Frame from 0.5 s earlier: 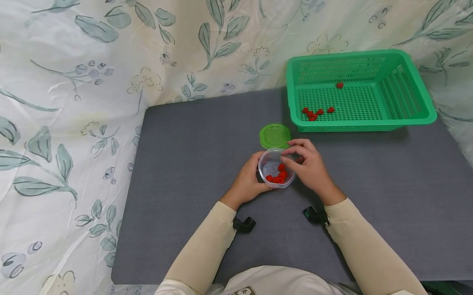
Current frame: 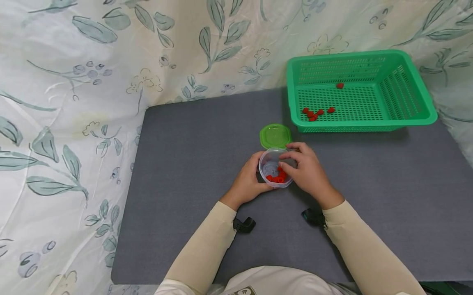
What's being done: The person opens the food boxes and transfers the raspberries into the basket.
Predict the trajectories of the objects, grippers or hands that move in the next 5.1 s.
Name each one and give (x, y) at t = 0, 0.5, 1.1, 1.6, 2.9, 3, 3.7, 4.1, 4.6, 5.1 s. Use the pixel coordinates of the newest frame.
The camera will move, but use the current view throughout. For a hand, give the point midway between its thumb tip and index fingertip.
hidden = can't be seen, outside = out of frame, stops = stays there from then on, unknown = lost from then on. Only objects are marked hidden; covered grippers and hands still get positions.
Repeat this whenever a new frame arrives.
red raspberry: (281, 169) (280, 166) (281, 165) (281, 167) (278, 165) (278, 165) (279, 158) (281, 151) (290, 140) (306, 126)
right hand: (282, 162) (282, 167) (283, 168) (283, 169) (281, 166) (281, 165) (282, 158) (286, 153) (295, 143) (312, 127)

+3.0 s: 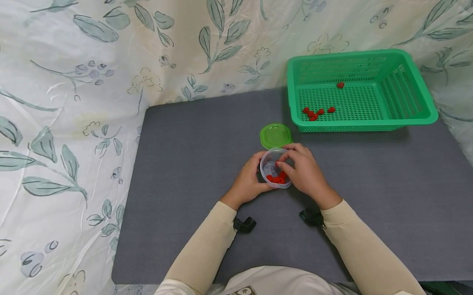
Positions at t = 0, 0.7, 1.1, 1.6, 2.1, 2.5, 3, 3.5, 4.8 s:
red raspberry: (279, 164) (279, 157) (281, 150) (291, 139) (307, 124) (314, 116) (308, 113) (297, 85) (297, 85)
right hand: (282, 164) (283, 158) (286, 153) (295, 142) (313, 127) (320, 119) (317, 119) (314, 119) (301, 142)

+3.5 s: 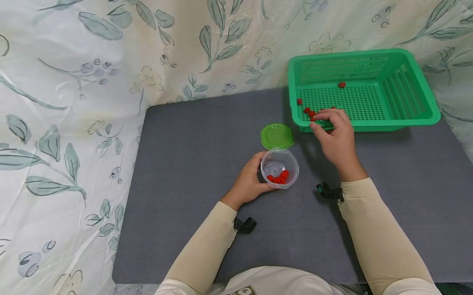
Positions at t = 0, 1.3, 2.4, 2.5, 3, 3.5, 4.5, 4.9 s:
right hand: (315, 120) (302, 144) (286, 161) (285, 163) (283, 168) (284, 176) (283, 181) (283, 181)

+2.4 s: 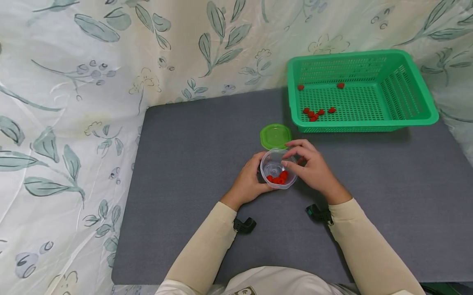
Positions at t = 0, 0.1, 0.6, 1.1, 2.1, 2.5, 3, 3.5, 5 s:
red raspberry: (282, 175) (282, 175) (282, 175) (282, 176) (281, 177) (280, 177) (280, 177) (282, 177) (285, 164)
right hand: (286, 162) (285, 163) (283, 169) (283, 176) (283, 181) (283, 181) (283, 181) (284, 181) (288, 161)

